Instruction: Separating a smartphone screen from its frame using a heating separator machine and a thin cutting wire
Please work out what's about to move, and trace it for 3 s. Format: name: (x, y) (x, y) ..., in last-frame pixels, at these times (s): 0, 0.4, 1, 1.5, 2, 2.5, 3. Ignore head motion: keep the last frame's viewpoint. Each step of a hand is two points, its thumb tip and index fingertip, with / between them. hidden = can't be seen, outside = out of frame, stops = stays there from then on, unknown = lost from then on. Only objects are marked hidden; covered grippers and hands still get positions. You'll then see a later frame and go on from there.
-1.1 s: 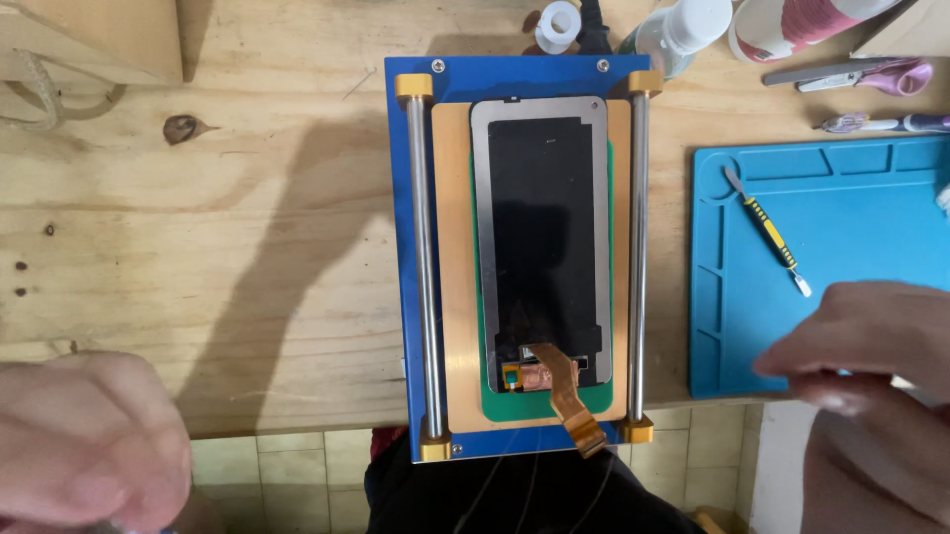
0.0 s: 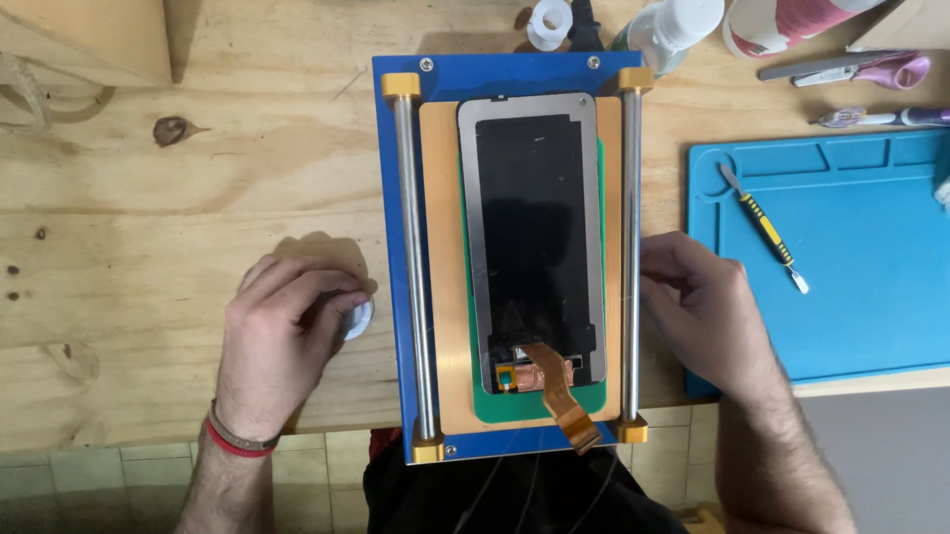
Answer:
small white wire spool: (356, 317) (342, 316) (315, 310) (300, 309) (300, 309) (310, 305) (234, 325)
left hand: (359, 287)/(355, 290) (338, 286)/(336, 283) (304, 281)/(312, 282) (362, 322)/(323, 259) (554, 371)/(530, 320) (316, 341)/(312, 265) (244, 322)/(228, 286)
right hand: (647, 284)/(631, 264) (648, 292)/(628, 275) (647, 298)/(629, 285) (680, 310)/(668, 303) (688, 318)/(680, 313) (748, 334)/(720, 330) (759, 339)/(730, 334)

